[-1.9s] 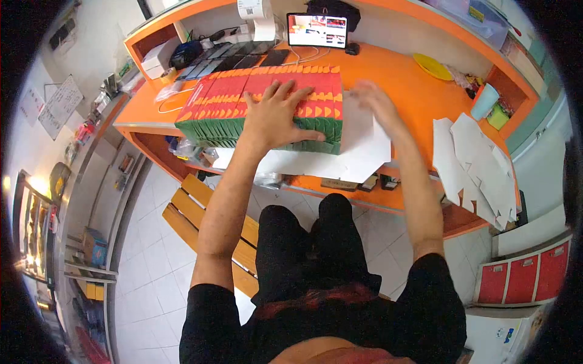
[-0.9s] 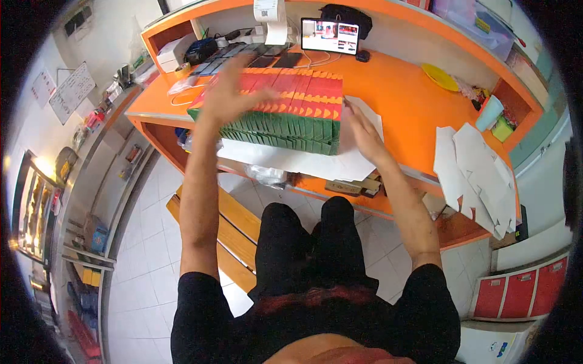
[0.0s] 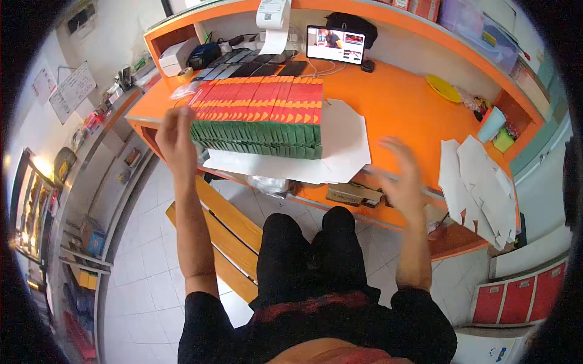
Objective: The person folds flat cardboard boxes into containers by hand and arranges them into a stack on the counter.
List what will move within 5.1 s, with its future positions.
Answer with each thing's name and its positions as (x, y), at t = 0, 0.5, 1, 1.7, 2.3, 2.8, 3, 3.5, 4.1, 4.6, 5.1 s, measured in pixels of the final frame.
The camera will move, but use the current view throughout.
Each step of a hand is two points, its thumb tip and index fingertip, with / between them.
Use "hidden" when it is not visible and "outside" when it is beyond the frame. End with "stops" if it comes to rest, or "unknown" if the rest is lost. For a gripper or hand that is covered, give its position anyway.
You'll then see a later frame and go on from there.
red and green cardboard box: (486, 185) (486, 185) (486, 185) (481, 182) (485, 185) (482, 177) (487, 174) (495, 126) (232, 259) (251, 231) (230, 225)
left hand: (188, 109)/(189, 108) outside outside (332, 305)/(345, 298) (333, 288)/(341, 281) (334, 272)/(342, 263) (337, 269)/(344, 261) (353, 260)/(362, 225) (238, 250)/(242, 238) (218, 242)/(232, 232) (232, 236)/(242, 222)
right hand: (372, 170)/(383, 143) (460, 220)/(463, 202) (450, 206)/(454, 194) (477, 219)/(479, 207) (503, 192)/(503, 201) (496, 190)/(500, 199) (507, 183)/(509, 190) (496, 189)/(494, 188) (307, 237)/(299, 218) (266, 274)/(246, 260) (271, 250)/(262, 238)

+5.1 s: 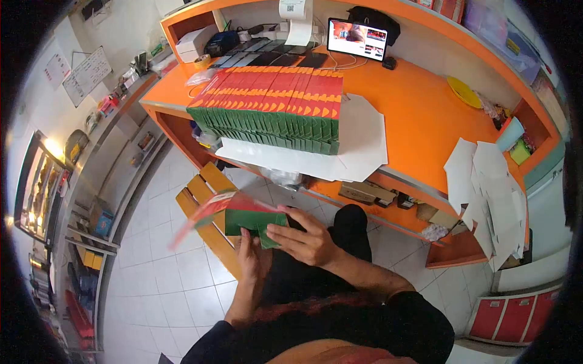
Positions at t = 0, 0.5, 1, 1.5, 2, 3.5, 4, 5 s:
red and green cardboard box: (239, 217) (240, 217) (231, 239) (253, 262) (257, 234) (251, 223) (243, 229) (244, 226)
left hand: (240, 229)/(251, 214) (249, 230)/(260, 217) (280, 251)/(276, 238) (281, 255)/(281, 243) (270, 238)/(272, 230) (227, 223)/(239, 213) (231, 228)/(239, 216) (231, 228)/(241, 223)
right hand: (279, 246)/(271, 233) (278, 238)/(272, 227) (275, 245)/(267, 235) (285, 243)/(283, 233) (282, 234)/(280, 222) (278, 277)/(274, 243) (262, 245)/(257, 232) (269, 247)/(266, 238)

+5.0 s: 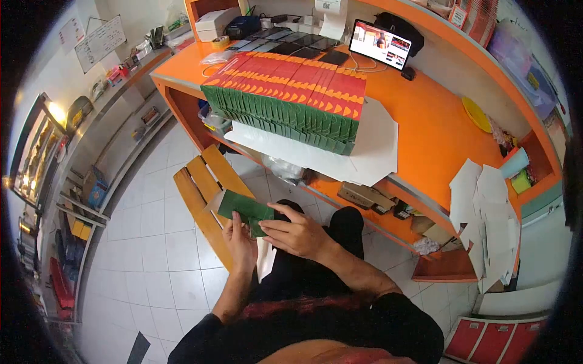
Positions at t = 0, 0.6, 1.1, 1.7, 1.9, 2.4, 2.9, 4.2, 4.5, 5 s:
red and green cardboard box: (246, 216) (242, 215) (250, 227) (247, 228) (261, 218) (287, 240) (289, 270) (380, 125) (371, 120) (369, 113)
left hand: (231, 215)/(242, 212) (268, 233)/(267, 226) (278, 229)/(264, 213) (277, 235)/(272, 226) (275, 231)/(271, 222) (284, 251)/(282, 251) (250, 261)/(260, 253) (353, 107)/(350, 88) (359, 113)/(349, 88) (363, 116)/(349, 87)
right hand: (269, 240)/(268, 230) (269, 228)/(266, 213) (276, 225)/(274, 219) (275, 241)/(273, 234) (274, 236)/(270, 226) (277, 238)/(279, 229) (305, 265)/(296, 254) (374, 157)/(374, 154) (362, 146)/(364, 144) (356, 142)/(360, 135)

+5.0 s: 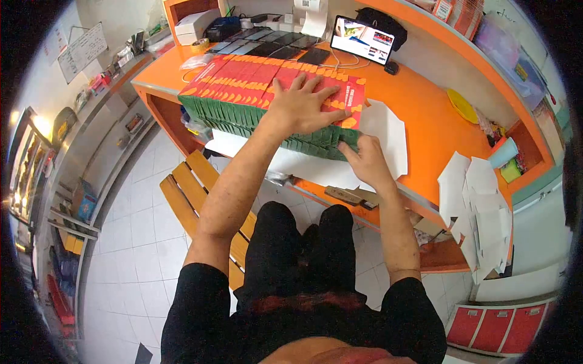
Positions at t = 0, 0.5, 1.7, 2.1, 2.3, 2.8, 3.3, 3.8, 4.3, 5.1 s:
red and green cardboard box: (486, 207) (486, 207) (486, 207) (486, 207) (486, 207) (488, 206) (498, 192) (323, 139) (198, 225) (226, 212)
left hand: (345, 117)/(330, 87) (347, 115)/(331, 84) (345, 117)/(333, 88) (347, 122)/(333, 90) (336, 149)/(332, 85) (348, 141)/(346, 77) (378, 225)/(387, 191) (325, 217)/(326, 210) (209, 249)/(203, 230) (216, 234)/(222, 224)
right hand: (339, 143)/(343, 136) (376, 109)/(368, 99) (343, 74)/(320, 71) (338, 73)/(336, 65) (341, 80)/(354, 61) (475, 228)/(481, 220) (505, 216)/(507, 216) (351, 251)/(347, 220) (262, 254)/(250, 240) (251, 250)/(239, 241)

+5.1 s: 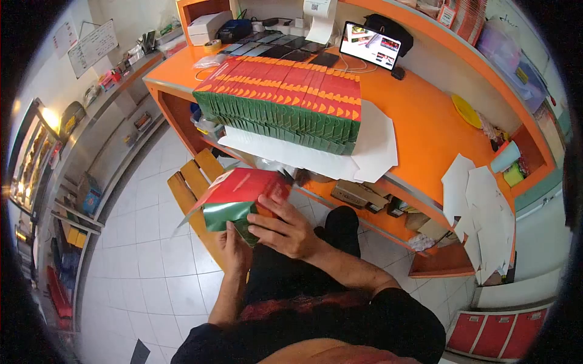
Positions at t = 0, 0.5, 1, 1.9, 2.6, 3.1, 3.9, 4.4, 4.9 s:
red and green cardboard box: (239, 202) (230, 215) (210, 227) (241, 244) (229, 242) (247, 226) (264, 230) (265, 242) (274, 227)
left hand: (226, 225)/(234, 215) (227, 225)/(237, 221) (257, 230)/(253, 222) (269, 240)/(268, 233) (257, 233)/(251, 220) (255, 224)/(258, 214) (262, 230)/(268, 225) (263, 223)/(267, 227) (273, 268)/(284, 243)
right hand: (262, 239)/(251, 229) (262, 242)/(252, 228) (261, 245)/(256, 218) (270, 233)/(270, 225) (268, 241)/(266, 221) (268, 239)/(269, 228) (269, 253)/(266, 217) (271, 240)/(267, 217) (301, 194)/(287, 200)

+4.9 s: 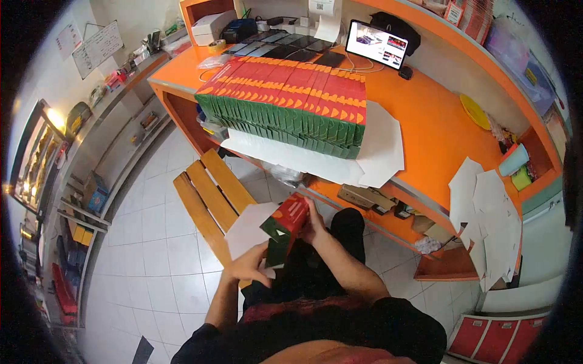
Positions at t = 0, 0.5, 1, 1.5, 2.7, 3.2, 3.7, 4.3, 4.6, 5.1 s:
red and green cardboard box: (276, 232) (265, 219) (254, 228) (253, 232) (269, 226) (273, 221) (298, 234) (291, 263) (278, 262) (472, 129)
left hand: (274, 274)/(286, 248) (252, 216)/(255, 205) (250, 224)/(253, 215) (253, 221)/(261, 222) (289, 238)/(285, 226) (292, 239)/(288, 227) (286, 246)/(289, 244) (262, 245)/(270, 240) (251, 242)/(252, 228) (314, 111)/(307, 74)
right hand: (305, 197)/(291, 203) (280, 238)/(296, 221) (273, 248)/(272, 234) (276, 247)/(274, 238) (284, 233)/(286, 228) (288, 237)/(289, 228) (285, 238)/(286, 233) (304, 253)/(296, 245) (309, 246)/(296, 233) (433, 215)/(429, 189)

